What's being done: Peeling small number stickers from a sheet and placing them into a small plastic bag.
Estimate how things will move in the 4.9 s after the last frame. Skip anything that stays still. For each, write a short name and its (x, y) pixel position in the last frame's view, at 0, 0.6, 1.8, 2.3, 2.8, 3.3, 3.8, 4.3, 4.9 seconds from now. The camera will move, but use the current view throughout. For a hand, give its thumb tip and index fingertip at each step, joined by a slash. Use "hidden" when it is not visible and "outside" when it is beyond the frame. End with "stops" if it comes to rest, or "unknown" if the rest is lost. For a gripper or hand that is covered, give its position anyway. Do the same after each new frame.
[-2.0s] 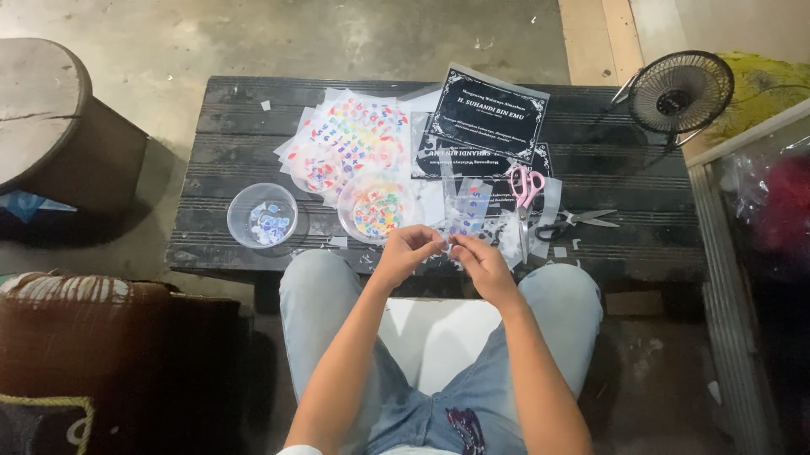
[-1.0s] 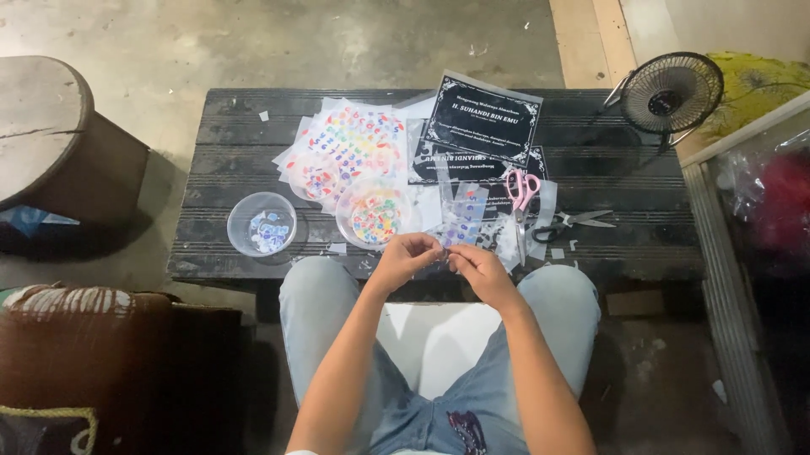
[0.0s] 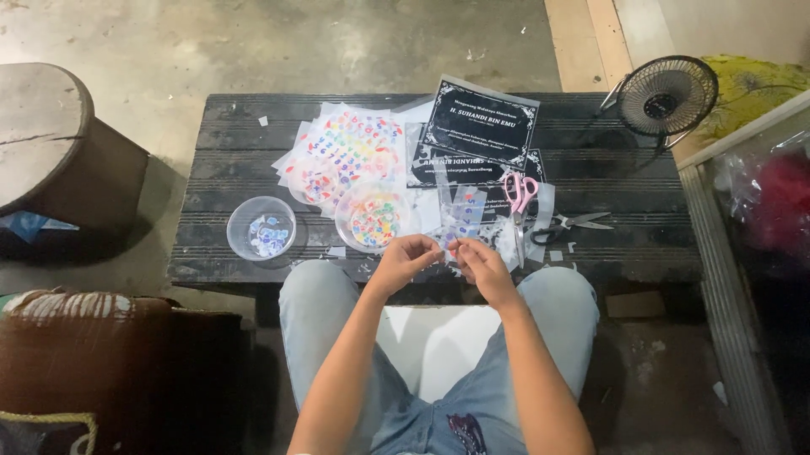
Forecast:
small thread snips: hidden hidden hidden (452, 238) (446, 213) (461, 227) (443, 232) stops
small blue number sticker: (442, 249) (446, 251) (441, 242) (448, 234) (441, 211) (432, 225) (437, 227) stops
left hand: (443, 254)/(444, 252) (449, 257)/(450, 256) (436, 242)/(440, 244) (446, 232)/(450, 235) (438, 214)/(443, 218) (431, 227)/(434, 231) (436, 229)/(439, 230) stops
right hand: (463, 245)/(448, 247) (458, 251)/(456, 256) (448, 252)/(442, 244) (452, 240)/(443, 244) (444, 219)/(436, 226) (465, 232)/(451, 235) (452, 236)/(437, 236) stops

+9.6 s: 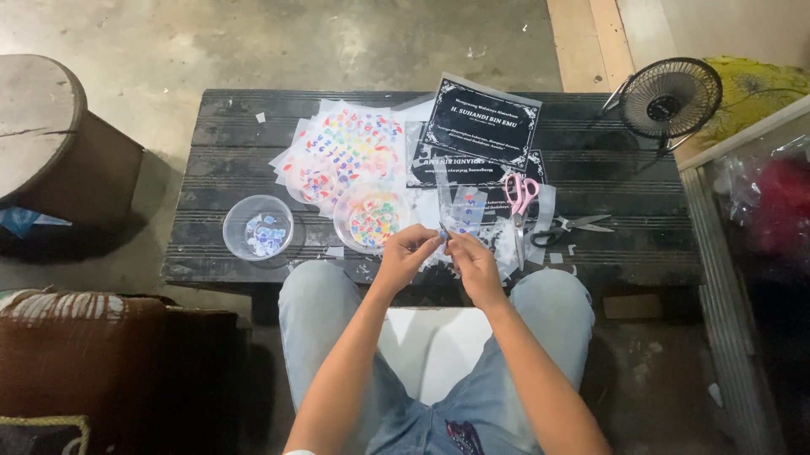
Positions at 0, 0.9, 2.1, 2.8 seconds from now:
small thread snips: (447, 235) (477, 231) (470, 230) (478, 229)
right hand: (455, 242)/(442, 233) (459, 234)/(460, 244) (455, 237)/(459, 252) (469, 227)/(467, 250)

